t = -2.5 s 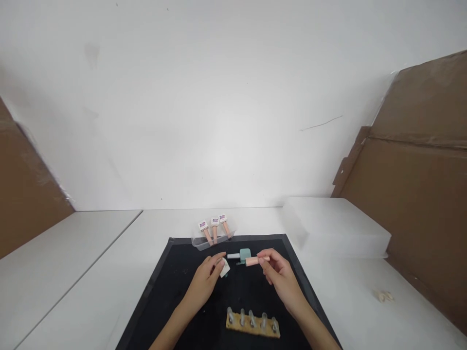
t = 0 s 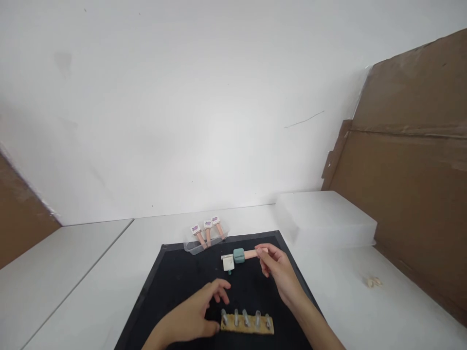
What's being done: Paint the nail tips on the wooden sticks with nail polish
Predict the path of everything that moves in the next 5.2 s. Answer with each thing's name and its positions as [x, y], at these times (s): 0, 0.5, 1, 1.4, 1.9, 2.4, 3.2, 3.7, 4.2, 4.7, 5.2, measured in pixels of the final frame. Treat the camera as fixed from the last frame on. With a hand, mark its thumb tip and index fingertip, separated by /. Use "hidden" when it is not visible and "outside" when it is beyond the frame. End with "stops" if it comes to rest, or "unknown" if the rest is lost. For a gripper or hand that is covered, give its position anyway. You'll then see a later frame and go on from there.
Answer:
pink nail polish brush cap: [253, 254] [259, 249] [255, 252] [241, 260] [241, 263] [253, 249] [249, 253] [250, 250] [253, 255] [242, 277] [241, 277]
wooden stand with five nail tips: [247, 324] [242, 314] [222, 308] [217, 309] [214, 303] [227, 268] [230, 277] [235, 277] [240, 305] [244, 319] [245, 329]
left hand: [212, 328]/[232, 290] [228, 302]/[230, 277] [238, 271]/[246, 273] [233, 277]/[240, 279] [226, 274]/[231, 283] [213, 258]/[218, 258] [222, 261]/[223, 272] [220, 266]/[219, 274] [224, 288]/[223, 295] [228, 305]/[227, 304] [228, 301]/[233, 307]
right hand: [258, 246]/[255, 249] [265, 244]/[262, 247] [255, 255]/[248, 248] [239, 276]/[234, 261] [233, 288]/[236, 264] [241, 270]/[248, 251] [238, 268]/[243, 258] [250, 249]/[246, 251] [256, 251]/[252, 252] [241, 273]/[240, 276] [239, 272]/[239, 276]

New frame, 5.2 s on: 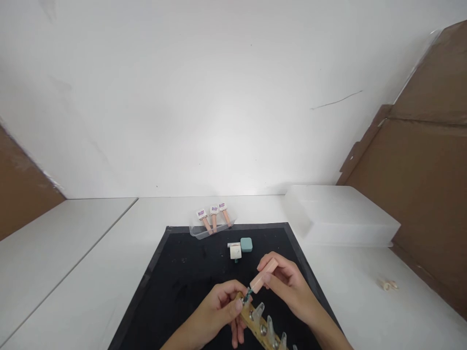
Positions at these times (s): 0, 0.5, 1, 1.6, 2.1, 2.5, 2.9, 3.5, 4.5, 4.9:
pink nail polish brush cap: [263, 276] [268, 266] [262, 280] [262, 277] [264, 270] [264, 280] stops
wooden stand with five nail tips: [261, 330] [254, 328] [241, 326] stops
left hand: [246, 301]/[248, 305] [239, 288]/[250, 294] [239, 284]/[249, 300] [236, 282]/[246, 297] [235, 279]/[245, 296] [235, 277]/[246, 292] [235, 276]/[244, 292] stops
right hand: [260, 270]/[259, 274] [273, 263]/[266, 267] [260, 271]/[254, 280] [258, 268]/[255, 278] [261, 273]/[256, 269] [259, 275]/[253, 277] [255, 281]/[253, 283] [257, 285]/[253, 285] [260, 277]/[252, 283] [258, 286]/[257, 286]

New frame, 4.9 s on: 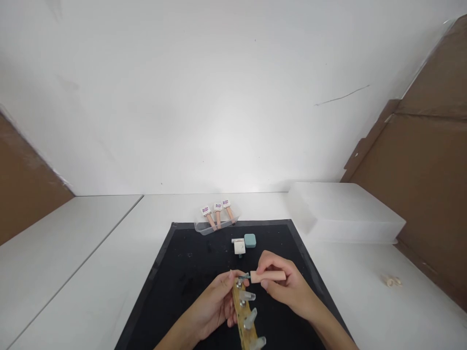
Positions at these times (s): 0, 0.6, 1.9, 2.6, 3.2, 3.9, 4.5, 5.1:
pink nail polish brush cap: [266, 276] [266, 274] [266, 269] [263, 271] [263, 270] [266, 263] [268, 265] [269, 271]
wooden stand with five nail tips: [245, 317] [246, 316] [264, 315] [264, 314] [259, 311] [259, 316] stops
left hand: [237, 270]/[248, 283] [238, 271]/[247, 282] [239, 272]/[248, 281] [238, 272]/[248, 280] [236, 270]/[244, 279] [239, 275]/[247, 286] [242, 284]/[248, 292] [248, 290]/[251, 294]
right hand: [261, 281]/[260, 281] [261, 279]/[258, 278] [259, 266]/[261, 270] [260, 272]/[256, 272] [260, 276]/[257, 276] [264, 261]/[263, 271] [264, 259]/[264, 269] [262, 267]/[266, 280]

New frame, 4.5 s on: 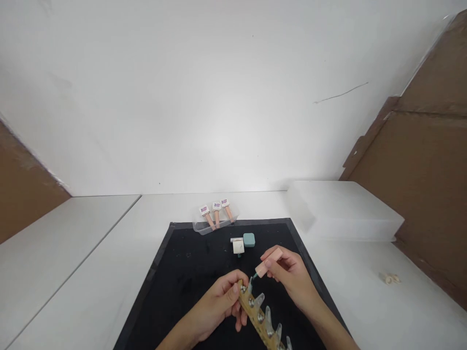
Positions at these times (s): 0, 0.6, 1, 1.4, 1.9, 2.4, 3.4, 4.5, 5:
pink nail polish brush cap: [268, 262] [268, 269] [269, 263] [269, 271] [272, 261] [270, 267] [269, 267] [268, 272] [265, 277]
wooden stand with five nail tips: [260, 319] [259, 317] [257, 318] [257, 314] [257, 317] [256, 317] [254, 317] [237, 316] [237, 314]
left hand: [241, 283]/[247, 291] [247, 289]/[250, 292] [248, 292]/[249, 295] [248, 291]/[249, 293] [247, 298]/[248, 299] [250, 301]/[251, 300] [251, 305]/[251, 300] [238, 271]/[248, 293] [240, 269]/[246, 292]
right hand: [263, 257]/[264, 267] [262, 265]/[265, 279] [263, 257]/[268, 274] [264, 263]/[267, 277] [269, 252]/[271, 270] [263, 260]/[271, 280] [263, 261]/[271, 278] [268, 267]/[261, 275] [262, 277]/[257, 282]

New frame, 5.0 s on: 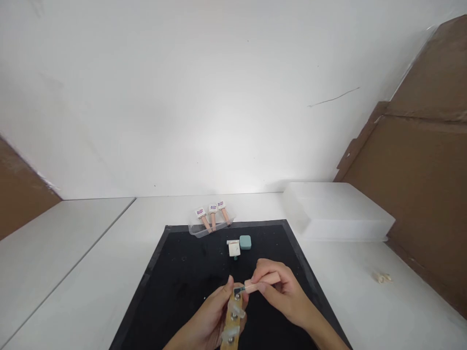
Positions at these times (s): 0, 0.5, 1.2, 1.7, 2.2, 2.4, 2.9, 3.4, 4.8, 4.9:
left hand: [236, 274]/[242, 296] [233, 271]/[241, 294] [232, 268]/[245, 290] [232, 266]/[240, 291] [232, 268]/[243, 293] [231, 268]/[242, 291] [231, 270]/[240, 288] [230, 272]/[242, 290] [231, 276]/[243, 306] [231, 276]/[243, 308]
right hand: [257, 282]/[252, 287] [263, 276]/[260, 284] [262, 278]/[260, 292] [261, 285]/[253, 294] [259, 284]/[253, 292] [263, 275]/[261, 287] [261, 281]/[256, 288] [266, 280]/[261, 286] [257, 271]/[257, 284] [260, 263]/[263, 280]

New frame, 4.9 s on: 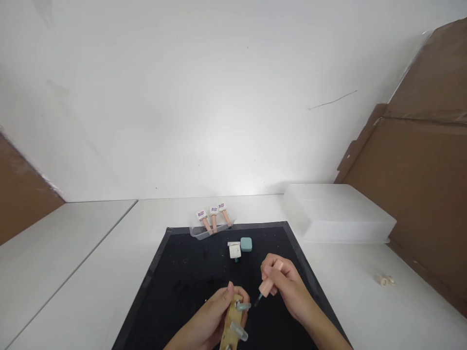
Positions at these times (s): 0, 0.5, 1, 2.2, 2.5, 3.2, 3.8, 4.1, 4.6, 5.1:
white square nail polish bottle: [235, 251] [235, 251] [235, 251] [234, 253] [232, 256] [226, 254] [225, 253] [225, 253] [222, 257] [216, 253]
pink nail polish brush cap: [270, 279] [290, 249] [287, 249] [274, 257] [271, 258] [259, 269] [254, 273] [253, 274] [252, 271] [256, 269]
wooden stand with five nail tips: [232, 328] [261, 313] [260, 319] [257, 327] stops
left hand: [233, 277]/[246, 309] [242, 284]/[246, 290] [240, 311]/[243, 299] [231, 260]/[235, 248] [232, 262]/[231, 253] [222, 253]/[222, 254] [223, 256]/[220, 254] [223, 260]/[219, 252] [220, 266]/[218, 255] [214, 260]/[212, 252]
right hand: [262, 264]/[265, 281] [289, 238]/[287, 249] [286, 235]/[285, 247] [271, 244]/[271, 258] [267, 245]/[268, 258] [257, 269]/[250, 267] [254, 276]/[240, 265] [253, 277]/[237, 263] [250, 272]/[240, 266] [253, 269]/[243, 266]

